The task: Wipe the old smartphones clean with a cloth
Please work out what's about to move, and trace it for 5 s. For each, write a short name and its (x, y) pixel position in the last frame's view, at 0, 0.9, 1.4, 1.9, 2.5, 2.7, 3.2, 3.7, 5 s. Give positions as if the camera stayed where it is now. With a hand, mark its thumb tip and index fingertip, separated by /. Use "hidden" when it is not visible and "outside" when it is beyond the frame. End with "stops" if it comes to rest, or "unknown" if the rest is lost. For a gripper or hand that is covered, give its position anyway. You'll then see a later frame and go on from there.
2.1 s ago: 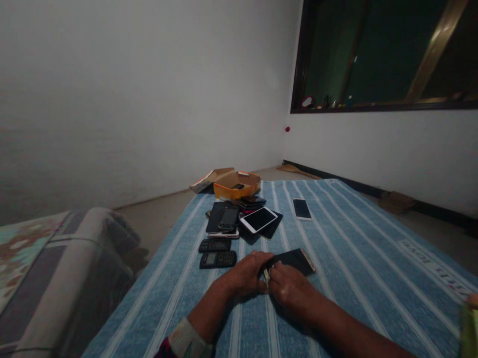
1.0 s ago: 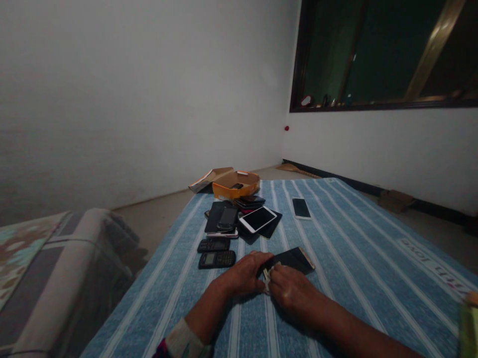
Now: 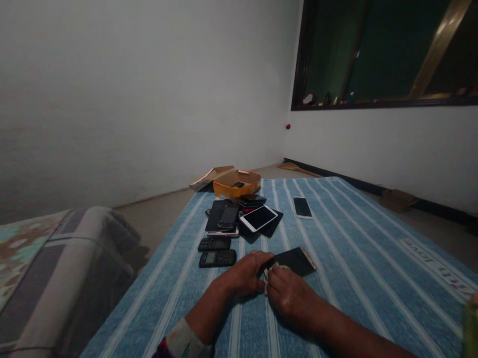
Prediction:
small white cloth: (272, 271) (270, 273) (281, 268) (269, 273) (281, 269) (274, 272) (289, 274) (272, 274) (274, 272)
right hand: (270, 290)/(266, 292) (269, 293)/(266, 294) (277, 291)/(273, 291) (269, 294)/(266, 297) (277, 291)/(274, 292) (271, 293)/(270, 295) (290, 292)/(284, 295) (270, 295)/(269, 300) (263, 293)/(260, 294)

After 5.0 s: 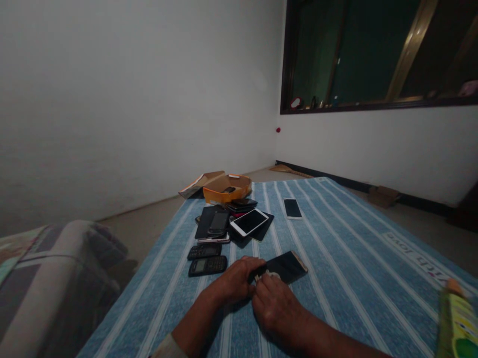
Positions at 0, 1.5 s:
small white cloth: (266, 276) (293, 266)
left hand: (254, 294)/(267, 278) (268, 311)/(272, 270)
right hand: (255, 299)/(253, 301) (295, 282)/(288, 281)

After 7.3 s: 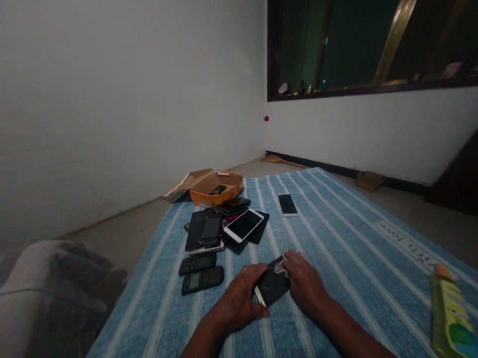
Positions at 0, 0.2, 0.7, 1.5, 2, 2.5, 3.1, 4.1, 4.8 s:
gold smartphone with black screen: (276, 280) (280, 280) (279, 280) (279, 280) (285, 271) (287, 273) (286, 272) (285, 276) (285, 277)
small white cloth: (281, 266) (277, 271) (271, 276) (275, 265) (264, 272) hidden hidden hidden hidden
left hand: (271, 318)/(270, 268) (269, 317)/(268, 265) (267, 319)/(267, 265) (254, 309)/(267, 261) (258, 291)/(259, 258) (260, 292)/(262, 259) (256, 295)/(267, 266) (259, 298)/(261, 267) (258, 301)/(262, 267)
right hand: (291, 271)/(278, 270) (272, 284)/(260, 270) (281, 281)/(267, 273) (286, 267)/(273, 266) (265, 266)/(259, 273) (267, 260)/(258, 257) (268, 268)/(256, 250) (267, 271)/(259, 270) (266, 272)/(261, 274)

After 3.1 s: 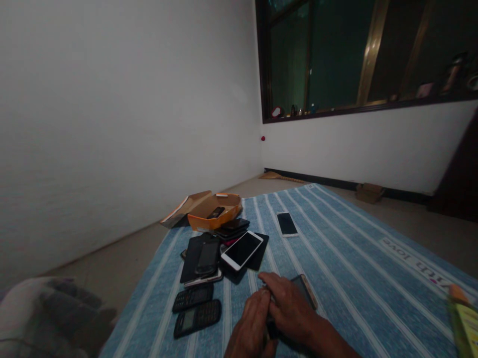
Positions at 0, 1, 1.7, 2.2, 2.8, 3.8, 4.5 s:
left hand: (260, 333)/(268, 296) (263, 337)/(264, 298) (262, 341)/(264, 298) (262, 345)/(269, 297) (266, 340)/(267, 300) (269, 333)/(259, 294) (274, 334)/(258, 288)
right hand: (271, 299)/(257, 278) (270, 302)/(261, 301) (269, 304)/(264, 306) (269, 306)/(260, 302) (267, 307)/(260, 306) (269, 307)/(256, 295) (268, 303)/(264, 308)

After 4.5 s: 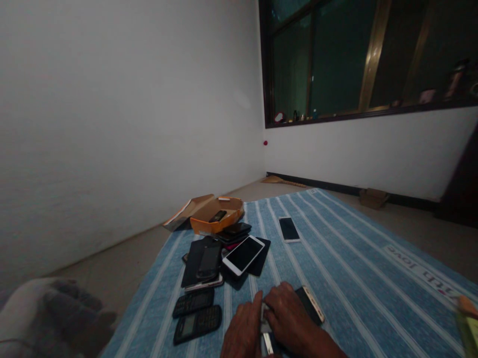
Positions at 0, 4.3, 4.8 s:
small white cloth: (267, 314) (297, 299) (286, 302)
right hand: (270, 310)/(265, 315) (302, 290)/(296, 296) (291, 294)/(288, 301)

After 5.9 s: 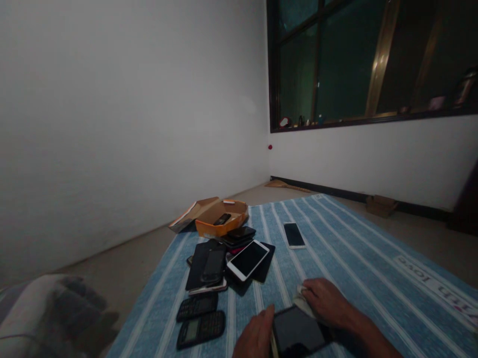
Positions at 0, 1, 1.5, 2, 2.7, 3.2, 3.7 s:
small white cloth: (303, 301) (283, 322) (284, 326) (283, 321) (283, 321) (295, 324) (283, 332)
left hand: (264, 338)/(270, 309) (276, 340)/(271, 315) (270, 337)/(271, 315) (268, 340)/(267, 307) (266, 337)/(265, 307) (278, 344)/(269, 304) (272, 341)/(268, 309)
right hand: (303, 288)/(305, 303) (294, 324)/(282, 316) (295, 327)/(284, 317) (268, 338)/(261, 322) (270, 341)/(263, 321) (309, 335)/(289, 321) (280, 341)/(272, 334)

